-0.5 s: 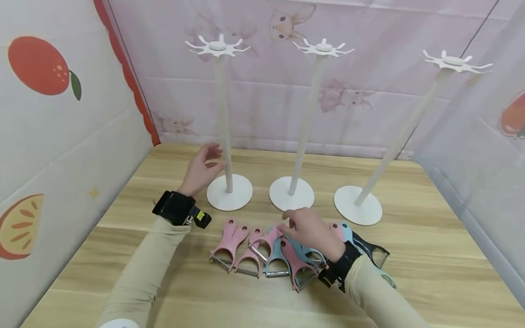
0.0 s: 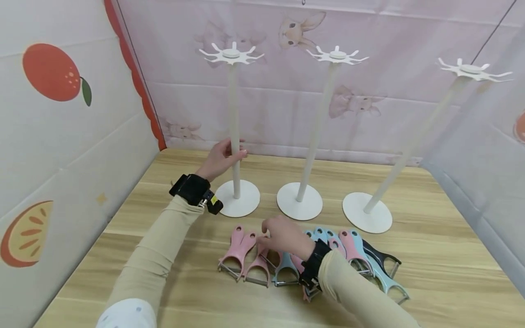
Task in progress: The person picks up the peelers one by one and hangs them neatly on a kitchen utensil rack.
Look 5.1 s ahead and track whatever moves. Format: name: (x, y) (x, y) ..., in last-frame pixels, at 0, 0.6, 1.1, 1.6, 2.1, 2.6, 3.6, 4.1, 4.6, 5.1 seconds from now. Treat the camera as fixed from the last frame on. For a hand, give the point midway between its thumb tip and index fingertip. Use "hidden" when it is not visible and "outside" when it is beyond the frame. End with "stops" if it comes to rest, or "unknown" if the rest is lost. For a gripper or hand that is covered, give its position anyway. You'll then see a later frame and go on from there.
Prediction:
pink peeler: (235, 248) (231, 259) (231, 259) (230, 229) (254, 172) (246, 96) (227, 86) (229, 91) stops
pink peeler: (244, 248) (244, 248) (244, 248) (244, 248) (244, 248) (244, 248) (244, 248) (244, 248) (244, 248) (239, 263)
right hand: (256, 237) (229, 241) (228, 241) (230, 225) (253, 175) (244, 98) (226, 91) (237, 142) (239, 217) (239, 251)

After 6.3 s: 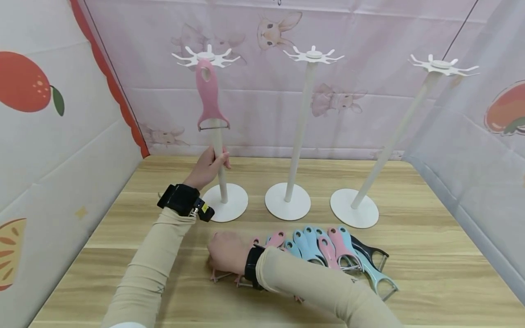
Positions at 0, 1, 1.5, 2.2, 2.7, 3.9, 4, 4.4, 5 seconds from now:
pink peeler: (221, 268) (234, 244) (248, 183) (230, 84) (228, 91) stops
pink peeler: (274, 241) (274, 241) (274, 241) (274, 241) (274, 241) (274, 241) (261, 252) (260, 252) (255, 244)
right hand: (214, 257) (219, 238) (242, 186) (229, 88) (225, 108) (263, 237) (263, 241) (261, 241) (251, 235)

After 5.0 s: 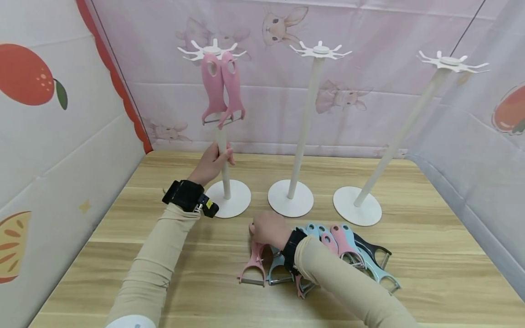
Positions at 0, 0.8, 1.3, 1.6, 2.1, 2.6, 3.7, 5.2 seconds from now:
pink peeler: (260, 241) (258, 188) (259, 119) (251, 83) (240, 84) stops
pink peeler: (254, 261) (254, 261) (254, 261) (254, 261) (254, 261) (254, 261) (251, 263) (246, 221)
right hand: (254, 232) (256, 189) (256, 121) (249, 85) (237, 84) (241, 122) (248, 249) (242, 218)

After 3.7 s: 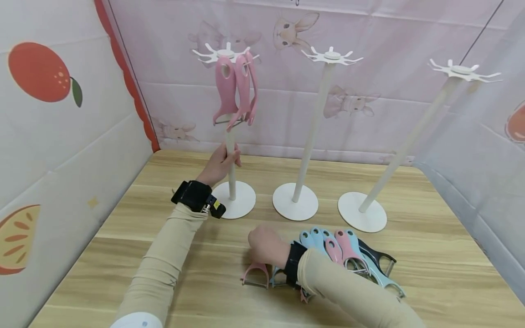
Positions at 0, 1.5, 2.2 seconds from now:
pink peeler: (257, 264) (253, 222) (276, 124)
right hand: (253, 250) (249, 218) (272, 126)

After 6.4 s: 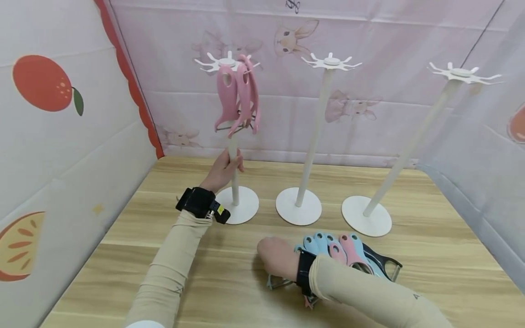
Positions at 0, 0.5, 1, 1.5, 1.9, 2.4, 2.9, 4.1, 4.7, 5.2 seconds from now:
light blue peeler: (276, 269) (261, 243) (259, 183) (232, 129) (209, 96) (205, 94) (210, 100) stops
left hand: (238, 157) (238, 157) (238, 158) (239, 154) (239, 156) (237, 157) (240, 155) (238, 153) (225, 174) (250, 204)
right hand: (264, 259) (261, 241) (257, 188) (233, 142) (212, 111) (206, 104) (223, 138) (285, 205) (309, 185) (302, 153)

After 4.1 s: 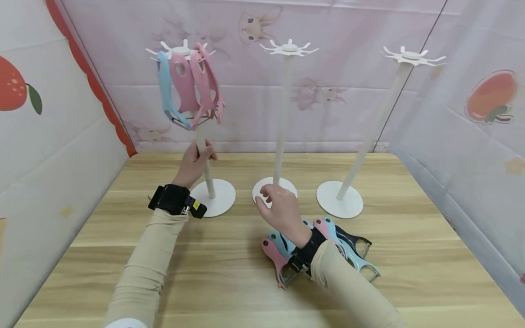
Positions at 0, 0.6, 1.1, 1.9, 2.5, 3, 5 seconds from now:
pink peeler: (278, 260) (278, 260) (278, 260) (281, 265) (264, 253) (256, 242) (307, 72)
left hand: (208, 146) (194, 168) (220, 196) (281, 267) (266, 261) (259, 238) (301, 82)
right hand: (255, 195) (279, 174) (272, 143) (266, 149) stops

